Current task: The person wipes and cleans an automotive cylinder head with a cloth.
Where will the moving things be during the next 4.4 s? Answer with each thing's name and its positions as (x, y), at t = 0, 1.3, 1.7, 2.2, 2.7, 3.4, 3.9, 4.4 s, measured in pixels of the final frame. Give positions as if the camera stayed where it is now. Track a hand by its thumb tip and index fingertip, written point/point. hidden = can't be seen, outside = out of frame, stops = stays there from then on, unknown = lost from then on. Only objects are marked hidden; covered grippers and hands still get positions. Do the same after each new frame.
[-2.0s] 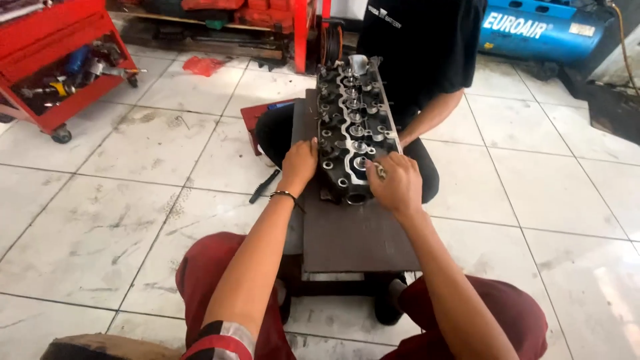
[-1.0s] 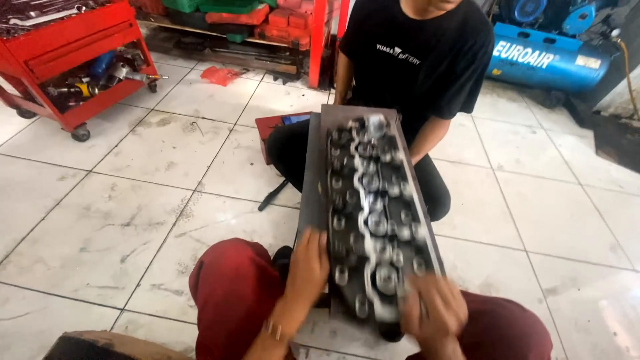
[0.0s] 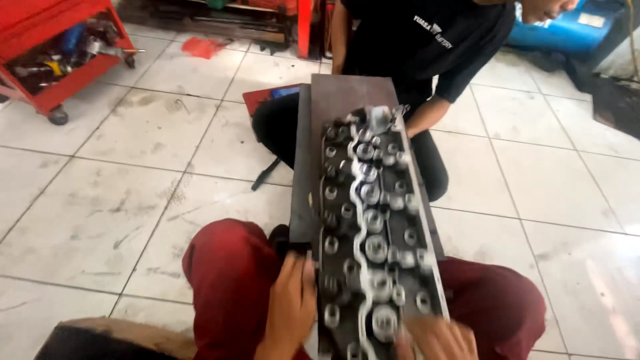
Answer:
black and silver cylinder head: (376, 235) (364, 146) (361, 147) (357, 142) stops
left hand: (313, 266)/(316, 264) (313, 164)/(309, 168) stops
right hand: (407, 332)/(412, 319) (379, 198)/(388, 201) (376, 195)/(382, 193) (377, 190)/(382, 189) (377, 191)/(383, 190) (379, 193)/(384, 190) stops

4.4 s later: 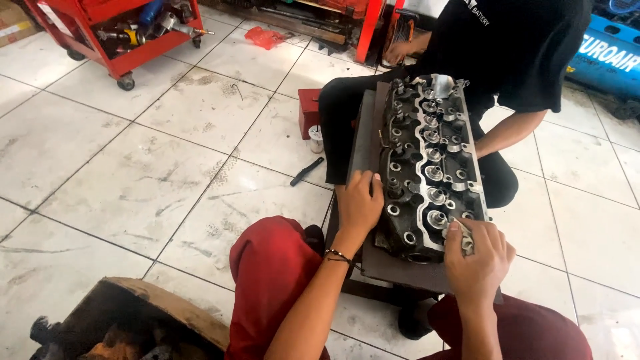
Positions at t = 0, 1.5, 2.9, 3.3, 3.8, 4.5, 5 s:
black and silver cylinder head: (433, 166) (459, 173) (470, 173) (475, 177) (471, 174) stops
off-white cloth rag: (466, 240) (470, 243) (476, 244) (473, 242) (473, 238) (471, 238) (482, 239)
right hand: (455, 224)/(460, 223) (460, 227)/(465, 224) (465, 228)/(470, 225) (464, 226)/(468, 225) (464, 223)/(466, 223) (461, 221)/(464, 221) (470, 219)/(473, 220)

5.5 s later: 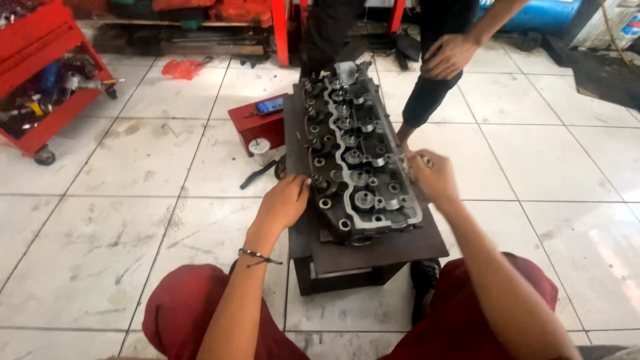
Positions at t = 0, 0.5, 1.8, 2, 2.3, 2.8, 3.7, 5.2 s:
black and silver cylinder head: (356, 155) (359, 153) (345, 145) stops
off-white cloth rag: (426, 161) (409, 160) (377, 158) (341, 161) (285, 212) (351, 195) (360, 169) (399, 170)
left hand: (306, 182)/(304, 181) (311, 167)/(308, 143) (309, 160)/(316, 144) (291, 164)/(325, 145) (229, 159)/(260, 131) (336, 186)/(334, 177) (334, 180)/(331, 174) (353, 199)/(351, 200)
right hand: (410, 152)/(406, 154) (393, 158)/(393, 156) (391, 135)/(378, 134) (355, 147)/(344, 140) (294, 223)/(289, 187) (364, 167)/(359, 157) (384, 151)/(384, 143) (455, 138)/(438, 157)

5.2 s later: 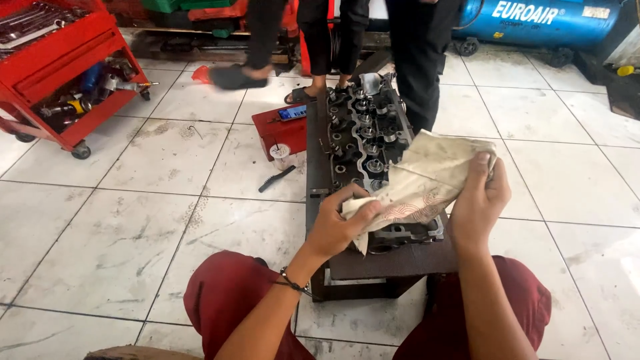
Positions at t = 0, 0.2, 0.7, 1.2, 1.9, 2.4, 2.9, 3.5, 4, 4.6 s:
off-white cloth rag: (425, 182) (421, 185) (418, 193) (373, 208) (313, 216) (326, 222) (304, 209) (367, 212) (377, 211) (377, 202)
left hand: (377, 208)/(374, 209) (364, 195)/(364, 201) (338, 180)/(343, 181) (337, 180)/(339, 180) (248, 171)/(279, 145) (278, 188)/(314, 164) (324, 210)/(327, 178) (357, 201)/(316, 169) (348, 206)/(335, 183) (335, 206)/(337, 184)
right hand: (485, 154)/(465, 172) (489, 154)/(471, 157) (504, 154)/(486, 150) (410, 200)/(403, 174) (332, 267)/(315, 246) (310, 273)/(292, 244) (305, 259)/(316, 213) (384, 210)/(372, 191) (407, 189)/(380, 172) (408, 196)/(391, 180)

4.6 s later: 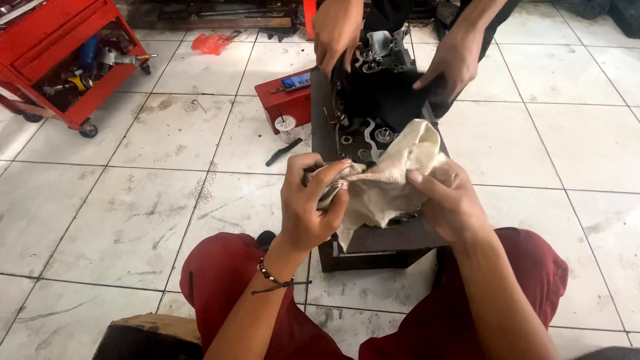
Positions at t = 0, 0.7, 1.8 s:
off-white cloth rag: (388, 180) (416, 191) (350, 203)
left hand: (341, 186)/(343, 162) (336, 191)/(331, 142) (325, 189)/(335, 183)
right hand: (422, 173)/(403, 155) (463, 165)/(454, 139) (374, 208)/(377, 215)

